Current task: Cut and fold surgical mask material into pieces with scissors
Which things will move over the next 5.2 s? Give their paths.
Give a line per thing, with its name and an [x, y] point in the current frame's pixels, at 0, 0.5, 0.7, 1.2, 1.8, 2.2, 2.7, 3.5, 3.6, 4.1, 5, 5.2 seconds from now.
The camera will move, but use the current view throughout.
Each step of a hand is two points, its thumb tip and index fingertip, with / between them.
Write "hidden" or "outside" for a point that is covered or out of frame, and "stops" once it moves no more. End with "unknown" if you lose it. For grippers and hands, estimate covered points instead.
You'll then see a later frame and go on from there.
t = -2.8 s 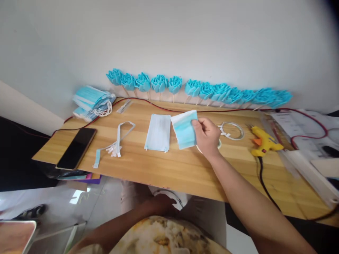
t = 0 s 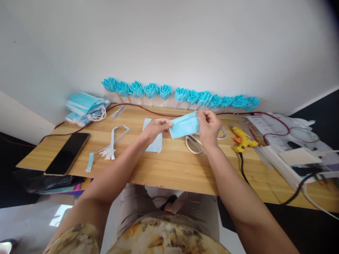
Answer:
blue surgical mask piece: [185, 125] [175, 135] [176, 134] [169, 117] [169, 123] [174, 136] [184, 122] [184, 123] stops
left hand: [176, 124]/[172, 127] [180, 128]/[179, 124] [178, 125]/[175, 128] [163, 110]/[159, 115] [165, 112]/[164, 117] [177, 124]/[176, 128] [175, 121]/[170, 125] [174, 120]/[169, 124] [174, 120]/[169, 124] [173, 118]/[169, 122] [171, 117]/[167, 120] [170, 116]/[167, 120]
right hand: [198, 112]/[197, 117] [180, 124]/[179, 128] [178, 123]/[179, 120] [170, 131]/[174, 134] [173, 131]/[171, 126] [178, 122]/[177, 121] [199, 110]/[197, 117] [199, 111]/[197, 116] [199, 111]/[197, 117] [200, 112]/[198, 118] [197, 113]/[195, 118] [197, 114]/[195, 118]

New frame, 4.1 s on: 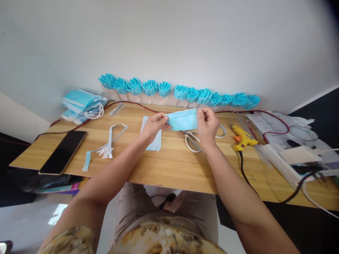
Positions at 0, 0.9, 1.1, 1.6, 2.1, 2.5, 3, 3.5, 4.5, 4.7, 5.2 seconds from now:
blue surgical mask piece: [182, 120] [181, 121] [181, 121] [181, 120] [181, 120] [181, 120] [178, 124] [174, 127] [169, 119] [169, 120] [174, 127]
left hand: [172, 116]/[168, 120] [170, 114]/[166, 118] [169, 114]/[166, 118] [169, 113]/[166, 118] [170, 115]/[167, 117] [170, 115]/[166, 118] [172, 114]/[171, 108] [175, 122]/[175, 124] [166, 108]/[165, 115] [166, 110]/[164, 116] [174, 119]/[173, 123]
right hand: [199, 109]/[198, 116] [197, 111]/[195, 116] [197, 111]/[195, 116] [197, 110]/[195, 115] [197, 110]/[196, 115] [198, 110]/[196, 115] [189, 114]/[186, 117] [175, 124]/[176, 115] [164, 134]/[170, 139] [162, 136]/[167, 141] [183, 116]/[178, 116]

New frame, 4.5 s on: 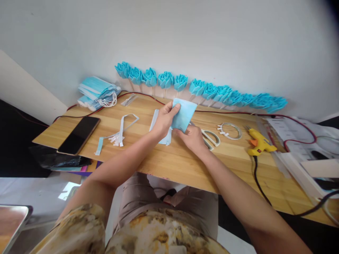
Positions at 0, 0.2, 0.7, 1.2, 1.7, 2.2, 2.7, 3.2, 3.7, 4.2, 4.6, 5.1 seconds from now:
blue surgical mask piece: [183, 114] [184, 115] [188, 123] [189, 124] [195, 120] [198, 118] [197, 117] [197, 118] [197, 117] [196, 118] [194, 120] [185, 131]
left hand: [182, 102]/[180, 109] [182, 103]/[179, 110] [189, 114]/[187, 118] [191, 118]/[189, 121] [190, 117]/[186, 119] [191, 114]/[182, 117] [189, 114]/[181, 116] [188, 114]/[182, 116] [187, 112]/[180, 117] [186, 113]/[179, 117] [184, 111]/[180, 116] [191, 122]/[186, 125]
right hand: [175, 129]/[181, 135] [173, 131]/[178, 136] [199, 112]/[193, 111] [201, 111]/[200, 116] [212, 106]/[210, 116] [214, 108]/[211, 114] [216, 108]/[211, 114] [216, 108]/[210, 114] [215, 109]/[210, 115] [214, 109]/[209, 114] [211, 110]/[206, 114] [189, 122]/[189, 115]

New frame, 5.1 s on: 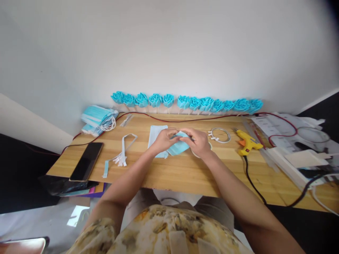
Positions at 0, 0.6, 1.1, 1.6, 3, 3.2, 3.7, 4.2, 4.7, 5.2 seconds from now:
blue surgical mask piece: [179, 145] [171, 128] [169, 130] [177, 136] [187, 132] [187, 131] stops
left hand: [182, 136]/[179, 139] [167, 121]/[168, 123] [165, 122]/[164, 127] [173, 126]/[171, 133] [179, 131]/[177, 134] [180, 129]/[174, 131] [180, 129]/[174, 129] stops
right hand: [180, 136]/[179, 130] [175, 140]/[177, 143] [174, 140]/[174, 147] [181, 130]/[185, 140] [199, 121]/[198, 127] [200, 121]/[199, 126] [202, 120]/[200, 126] [203, 120]/[202, 127] [202, 120]/[201, 125] [201, 121]/[199, 123]

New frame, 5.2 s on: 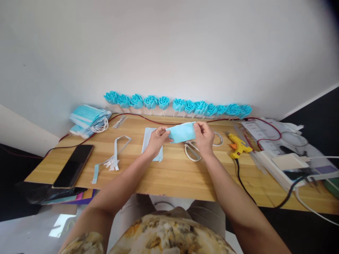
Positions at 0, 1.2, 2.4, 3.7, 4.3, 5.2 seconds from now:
blue surgical mask piece: [182, 132] [182, 132] [173, 147] [163, 134] [172, 146] [180, 133]
left hand: [173, 131]/[168, 131] [172, 131]/[168, 131] [178, 141]/[177, 141] [159, 124]/[157, 131] [173, 133]/[173, 136] [174, 133]/[168, 136]
right hand: [195, 124]/[193, 127] [196, 124]/[194, 128] [177, 139]/[175, 140] [159, 152]/[164, 155] [176, 134]/[177, 138] [193, 124]/[192, 129]

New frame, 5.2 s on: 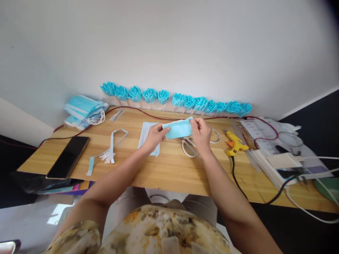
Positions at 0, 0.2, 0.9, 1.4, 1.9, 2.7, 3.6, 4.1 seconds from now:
blue surgical mask piece: [179, 128] [178, 128] [179, 127] [179, 128] [178, 130] [163, 130] [163, 129] [168, 143]
left hand: [172, 128]/[166, 131] [170, 125]/[165, 129] [171, 126]/[169, 128] [170, 124]/[165, 128] [167, 121]/[166, 121] [168, 123]/[166, 124] [162, 120]/[161, 124] [174, 133]/[175, 134]
right hand: [191, 120]/[191, 124] [191, 120]/[190, 124] [193, 119]/[192, 124] [194, 119]/[192, 123] [190, 121]/[188, 125] [172, 133]/[170, 126] [157, 143]/[165, 148] [172, 132]/[173, 130]

